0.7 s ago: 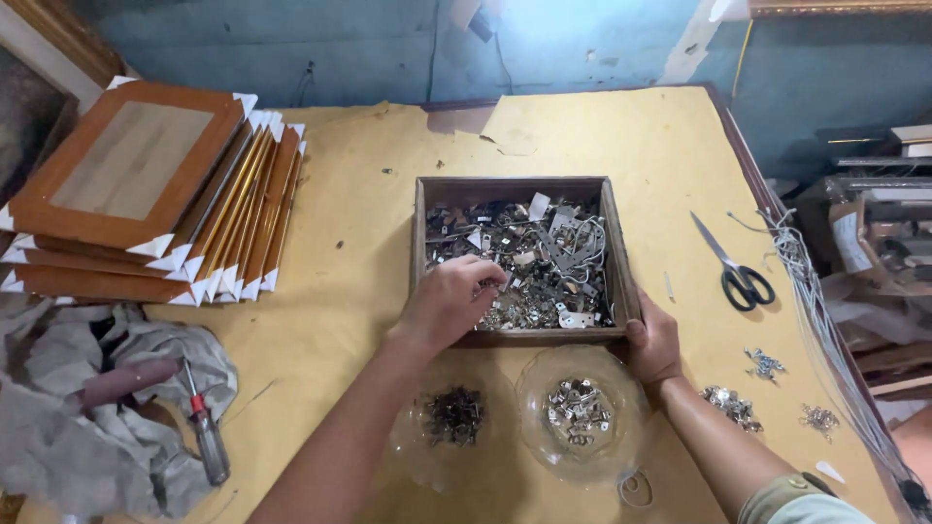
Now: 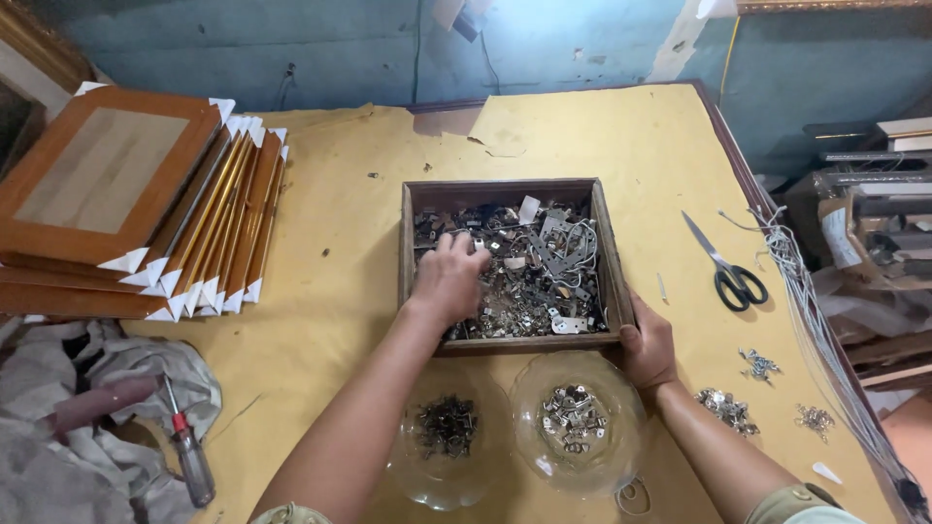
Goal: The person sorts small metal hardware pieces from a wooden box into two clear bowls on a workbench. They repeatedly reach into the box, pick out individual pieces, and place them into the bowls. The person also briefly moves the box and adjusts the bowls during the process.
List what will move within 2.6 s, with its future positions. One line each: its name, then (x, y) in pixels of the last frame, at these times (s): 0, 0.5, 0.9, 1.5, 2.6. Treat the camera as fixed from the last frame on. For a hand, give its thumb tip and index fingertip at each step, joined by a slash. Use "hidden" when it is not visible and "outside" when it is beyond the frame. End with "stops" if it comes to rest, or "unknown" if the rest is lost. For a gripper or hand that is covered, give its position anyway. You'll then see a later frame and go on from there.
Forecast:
left hand: (475, 283)/(479, 273) (498, 288)/(492, 284) (488, 268)/(488, 276) (481, 270)/(487, 276) (475, 265)/(476, 276)

